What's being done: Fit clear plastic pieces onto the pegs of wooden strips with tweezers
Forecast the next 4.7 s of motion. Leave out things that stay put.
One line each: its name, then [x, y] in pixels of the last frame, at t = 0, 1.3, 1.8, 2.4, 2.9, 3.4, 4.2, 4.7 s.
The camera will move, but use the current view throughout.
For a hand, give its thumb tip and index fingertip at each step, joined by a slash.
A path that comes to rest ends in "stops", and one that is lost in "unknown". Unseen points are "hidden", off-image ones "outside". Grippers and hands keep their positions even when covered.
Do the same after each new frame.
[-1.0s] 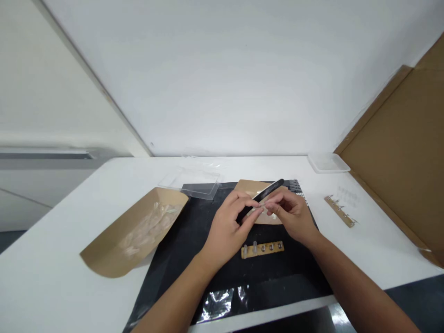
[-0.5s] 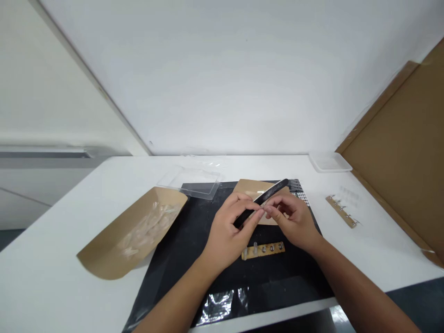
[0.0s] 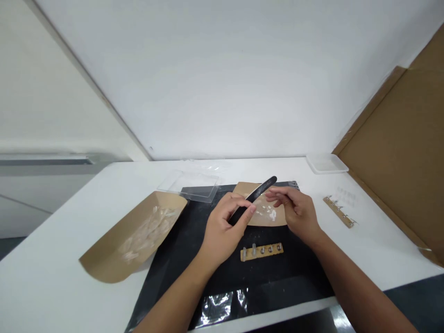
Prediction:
small clear plastic nail tip: [256, 208] [263, 201] [260, 202] [257, 200] [262, 196] [264, 197] [257, 204] [255, 203]
left hand: [253, 207]/[253, 209] [255, 209]/[263, 201] [255, 211]/[264, 204] [253, 209]/[262, 206] [255, 211]/[264, 209] [255, 210]/[263, 205] [253, 211]/[261, 204] [252, 208]/[258, 202]
right hand: [280, 195]/[268, 191] [268, 204]/[265, 204] [264, 203]/[265, 208] [263, 201]/[262, 209] [265, 197]/[264, 205] [269, 196]/[270, 205] [265, 199]/[265, 208] [261, 201]/[262, 208]

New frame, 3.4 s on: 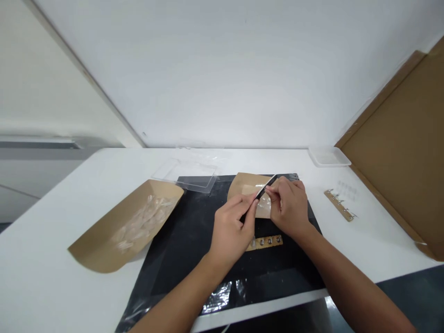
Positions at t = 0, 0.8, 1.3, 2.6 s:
small clear plastic nail tip: [265, 189] [257, 196] [256, 195] [262, 203]
right hand: [271, 188]/[271, 197] [266, 191]/[266, 200] [262, 193]/[263, 200] [267, 206]/[267, 214]

